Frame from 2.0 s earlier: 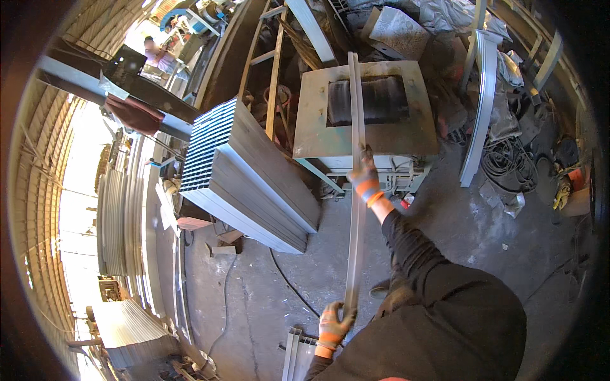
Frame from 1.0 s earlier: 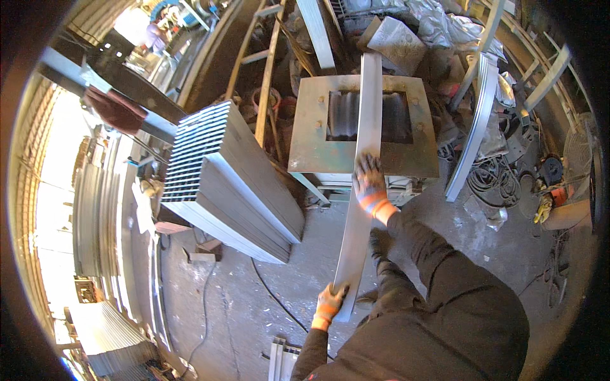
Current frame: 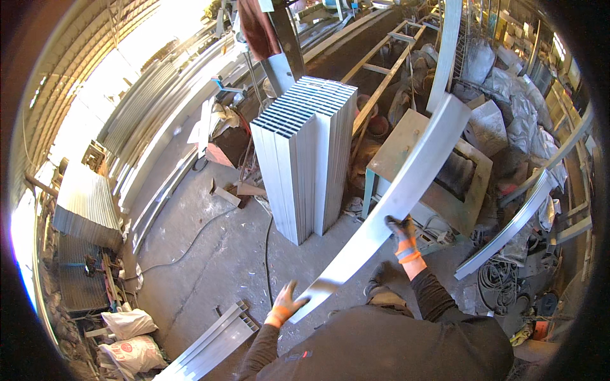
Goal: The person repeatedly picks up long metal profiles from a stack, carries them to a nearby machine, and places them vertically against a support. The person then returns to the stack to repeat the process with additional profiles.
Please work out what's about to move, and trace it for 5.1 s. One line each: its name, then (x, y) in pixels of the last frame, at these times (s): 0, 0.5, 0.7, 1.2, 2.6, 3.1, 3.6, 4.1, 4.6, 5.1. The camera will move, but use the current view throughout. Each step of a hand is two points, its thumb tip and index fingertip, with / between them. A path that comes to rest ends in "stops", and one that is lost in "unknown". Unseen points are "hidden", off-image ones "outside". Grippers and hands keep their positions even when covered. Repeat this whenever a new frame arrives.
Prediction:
pair of rectangular metal tubes: (389, 214) (356, 152) (347, 156) (316, 153) (316, 148) (319, 158) (318, 158) (318, 172) hidden hidden
left hand: (311, 300)/(296, 281) (393, 143)/(345, 114) (367, 144)/(340, 122) (331, 147)/(311, 131) (334, 141)/(308, 126) (330, 163)/(306, 154) (327, 163)/(308, 162) (332, 196)/(327, 199) (407, 259)/(399, 253) (519, 261)/(522, 252)
right hand: (386, 222)/(392, 211) (361, 212)/(370, 199) (358, 214)/(364, 194) (425, 274)/(434, 272) (387, 286)/(393, 286) (382, 288)/(389, 288) (385, 286)/(391, 286) (396, 297)/(403, 300) (407, 337)/(406, 341) (439, 357)/(440, 356)

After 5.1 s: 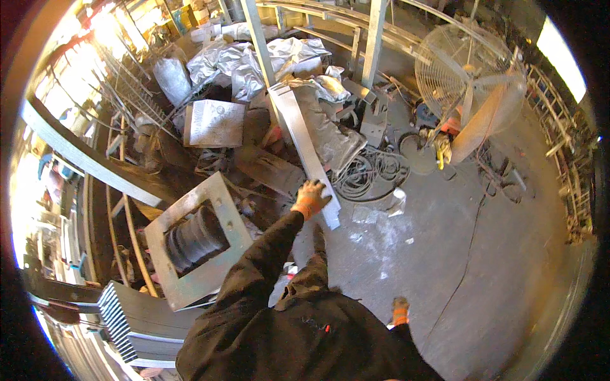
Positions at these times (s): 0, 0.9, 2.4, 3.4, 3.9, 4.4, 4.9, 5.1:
pair of rectangular metal tubes: (307, 157) (307, 157) (313, 146) (371, 173) (424, 184) (413, 189) (317, 217) (287, 212)
rectangular metal tube: hidden hidden (303, 139) (311, 163) (304, 150) (306, 158) stops
left hand: (329, 198)/(324, 186) (286, 98)/(287, 92) (304, 102)/(304, 96) (297, 121)/(297, 116) (285, 98)/(285, 94) (379, 199)/(379, 169) (340, 230)/(319, 221) (320, 272)/(275, 264)
right hand: (396, 299)/(398, 294) (382, 246)/(387, 244) (381, 229)/(386, 225) (384, 133)/(389, 118) (439, 139)/(453, 121) (403, 150)/(412, 121) (348, 249)/(340, 215) (328, 281)/(309, 257)

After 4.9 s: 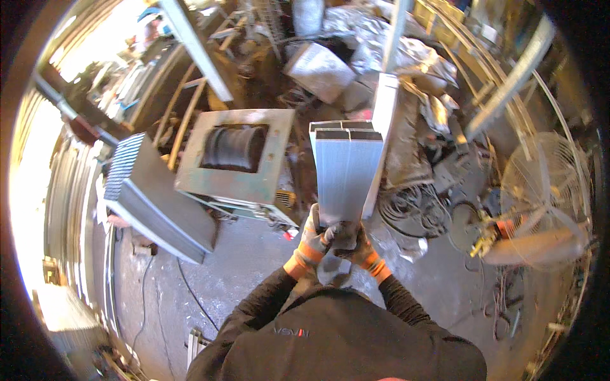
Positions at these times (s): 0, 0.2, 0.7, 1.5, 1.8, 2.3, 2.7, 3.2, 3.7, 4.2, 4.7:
pair of rectangular metal tubes: (341, 205) (315, 187) (243, 240) (230, 214) (229, 177) (229, 179) (206, 223) (205, 250) (220, 167) (224, 185) (210, 243)
left hand: (340, 226)/(332, 205) (296, 243)/(268, 208) (207, 339)/(210, 328) (199, 283)/(211, 293) (196, 224)/(213, 230) (199, 229)/(208, 238) (185, 285)/(187, 298) (177, 322)/(185, 327) (193, 227)/(195, 227) (195, 252)/(198, 245) (190, 318)/(187, 313)
right hand: (338, 247)/(354, 216) (301, 257)/(304, 228) (236, 244)/(230, 234) (211, 188)/(227, 175) (228, 131)/(234, 118) (223, 135)/(229, 125) (192, 195)/(195, 181) (182, 238)/(182, 223) (215, 136)/(221, 132) (207, 161)/(212, 148) (181, 240)/(187, 235)

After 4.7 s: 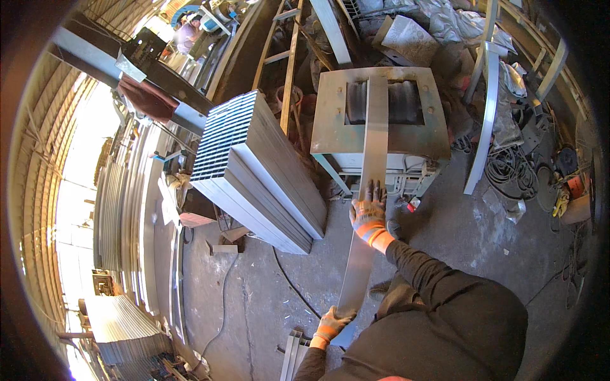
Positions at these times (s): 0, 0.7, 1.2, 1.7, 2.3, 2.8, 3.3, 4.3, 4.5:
pair of rectangular metal tubes: (368, 214) (374, 131) (375, 127) (364, 211) (371, 181) (380, 108) (377, 167) (310, 300) (231, 305)
left hand: (353, 316)/(342, 310) (381, 216)/(363, 207) (378, 210)/(363, 202) (351, 318)/(339, 308) (350, 296)/(348, 294) (377, 167)/(369, 180) (362, 263)/(352, 265) (298, 362)/(285, 354) outside
right hand: (352, 210)/(358, 203) (364, 107)/(365, 88) (370, 106)/(370, 87) (355, 200)/(360, 176) (373, 168)/(376, 146) (370, 88)/(377, 79) (365, 153)/(370, 135) (326, 284)/(298, 282) (252, 292)/(224, 284)

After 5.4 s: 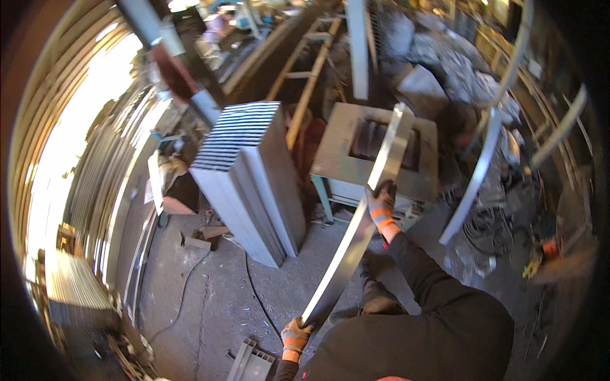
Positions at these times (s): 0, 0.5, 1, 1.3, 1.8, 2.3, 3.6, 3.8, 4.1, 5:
pair of rectangular metal tubes: (367, 214) (379, 171) (368, 198) (356, 242) (361, 207) (372, 175) (371, 179) (375, 171) (367, 192) (361, 193)
left hand: (314, 323)/(302, 320) (350, 225)/(347, 234) (329, 281)/(326, 282) (313, 328)/(311, 326) (330, 310)/(315, 298) (351, 251)/(342, 241) (352, 242)/(340, 243) (360, 228)/(349, 229) (338, 268)/(330, 266) (340, 277)/(327, 269)
right hand: (365, 187)/(384, 183) (380, 122)/(387, 119) (366, 162)/(378, 150) (351, 211)/(368, 193) (360, 174)/(371, 160) (377, 135)/(386, 123) (367, 134)/(376, 125) (371, 128)/(379, 119) (361, 158)/(370, 148) (358, 164)/(366, 149)

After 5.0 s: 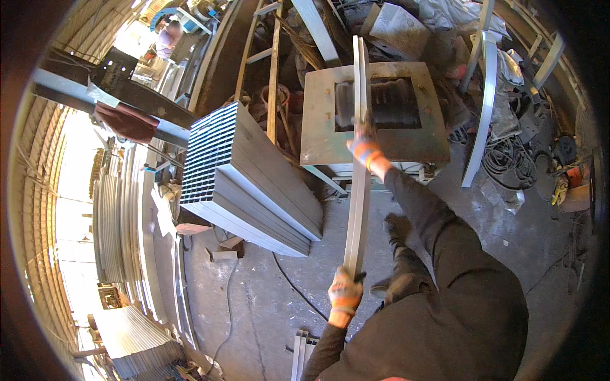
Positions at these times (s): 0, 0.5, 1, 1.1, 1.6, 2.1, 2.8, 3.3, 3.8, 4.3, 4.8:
pair of rectangular metal tubes: (361, 176) (369, 171) (360, 257) (360, 267) (361, 295) (351, 295) (357, 280) (378, 200) (379, 127) (378, 203) (369, 246)
left hand: (362, 276)/(346, 270) (366, 273)/(354, 263) (347, 351)/(335, 347) (344, 360)/(332, 357) (342, 377)/(336, 370) (317, 362)/(322, 360) (335, 380)/(333, 377) (361, 291)/(354, 294) (369, 209)/(364, 220) (359, 305)/(357, 298) (346, 352)/(338, 351)
right hand: (349, 141)/(353, 120) (362, 135)/(365, 112) (352, 241)/(368, 216) (352, 255)/(368, 234) (352, 293)/(357, 285) (365, 296)/(355, 298) (358, 272)/(357, 266) (370, 167)/(373, 147) (362, 103)/(371, 87) (362, 192)/(365, 173) (350, 271)/(358, 249)

